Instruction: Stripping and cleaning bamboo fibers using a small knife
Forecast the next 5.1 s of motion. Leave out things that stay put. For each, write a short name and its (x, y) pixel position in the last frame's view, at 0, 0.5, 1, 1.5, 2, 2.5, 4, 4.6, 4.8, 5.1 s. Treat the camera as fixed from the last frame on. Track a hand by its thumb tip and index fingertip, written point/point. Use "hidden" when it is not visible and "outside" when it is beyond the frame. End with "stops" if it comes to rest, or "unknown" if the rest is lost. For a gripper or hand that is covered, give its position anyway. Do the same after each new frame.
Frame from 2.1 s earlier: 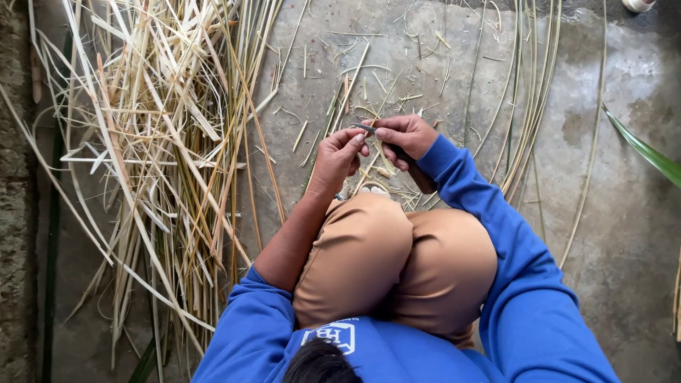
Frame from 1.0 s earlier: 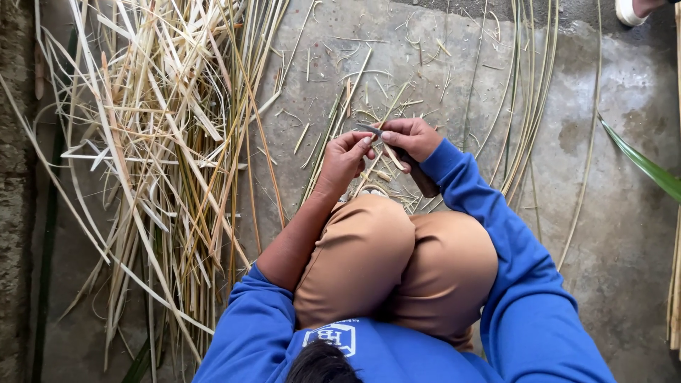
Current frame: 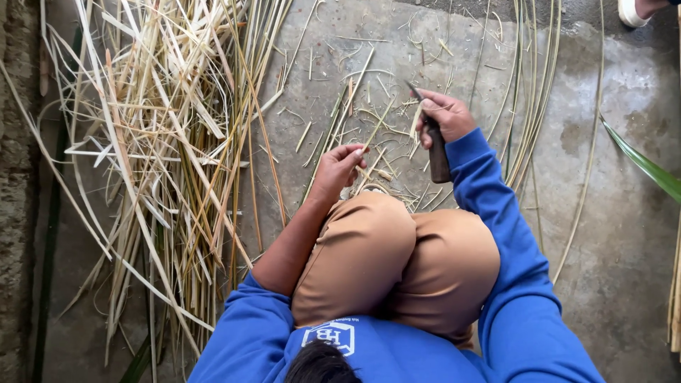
small knife with dark wooden handle: (433, 131) (401, 161) (406, 148) (428, 140) (413, 145) (432, 131) (456, 124) (411, 150) (413, 148) (436, 135)
left hand: (357, 152)/(363, 147) (369, 143)/(370, 137) (368, 145)/(369, 138) (365, 147)/(366, 140) (368, 148)/(370, 141) (366, 157)/(368, 150) (361, 158)/(367, 155) (364, 148)/(370, 145) (364, 148)/(370, 145) (359, 153)/(364, 150)
right hand: (427, 102)/(419, 88) (384, 140)/(370, 127) (392, 124)/(383, 114) (418, 107)/(411, 92) (399, 119)/(396, 114) (431, 96)/(427, 94) (450, 90)/(441, 83) (396, 128)/(389, 121) (398, 124)/(395, 117) (425, 101)/(419, 91)

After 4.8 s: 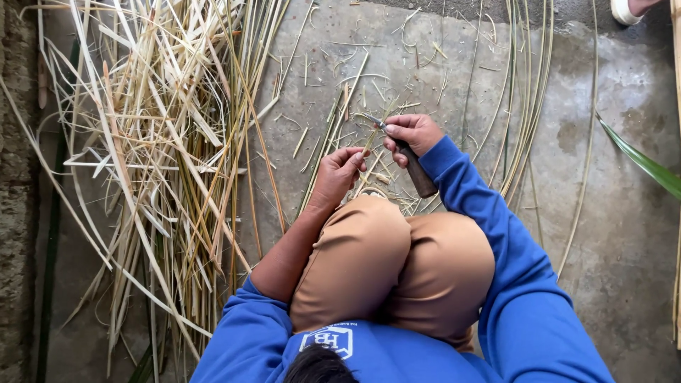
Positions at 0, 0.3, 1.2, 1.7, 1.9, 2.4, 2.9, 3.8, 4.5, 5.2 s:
small knife with dark wooden handle: (406, 152) (429, 138) (421, 142) (409, 180) (426, 158) (442, 122) (425, 132) (482, 103) (407, 161) (409, 161)
thin green bamboo strip: (366, 150) (361, 154) (364, 154) (368, 89) (376, 65) (384, 67) (393, 109) (386, 153) (379, 137) (380, 140)
left hand: (357, 154)/(364, 150) (353, 159)/(358, 155) (358, 159)/(362, 152) (365, 96)/(368, 87) (375, 72)/(379, 63) (377, 81)/(384, 73) (390, 105)/(389, 106) (381, 149)/(384, 148) (369, 138)/(373, 131) (371, 140)/(373, 136)
right hand: (391, 128)/(388, 121) (417, 105)/(411, 96) (410, 115)/(405, 108) (402, 165)/(399, 165) (419, 142)/(417, 146) (433, 101)/(427, 90) (410, 111)/(398, 86) (472, 79)/(464, 52) (393, 141)/(378, 120) (394, 141)/(383, 115)

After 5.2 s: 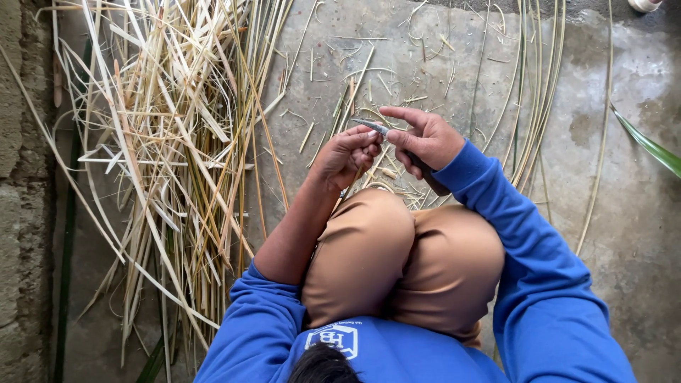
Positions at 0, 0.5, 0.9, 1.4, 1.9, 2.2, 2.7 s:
small knife with dark wooden handle: (409, 154) (430, 146) (419, 145) (407, 152) (414, 150) (414, 146) (408, 151)
left hand: (372, 135)/(374, 131) (367, 141)/(374, 137) (365, 132)/(368, 124) (370, 129)/(372, 124) (369, 126)/(360, 110) (366, 132)/(360, 121) (370, 134)/(371, 130)
right hand: (393, 134)/(382, 109) (423, 102)/(418, 83) (406, 123)/(397, 98) (391, 135)/(381, 107) (398, 121)/(385, 105) (399, 116)/(386, 100) (391, 126)/(377, 112)

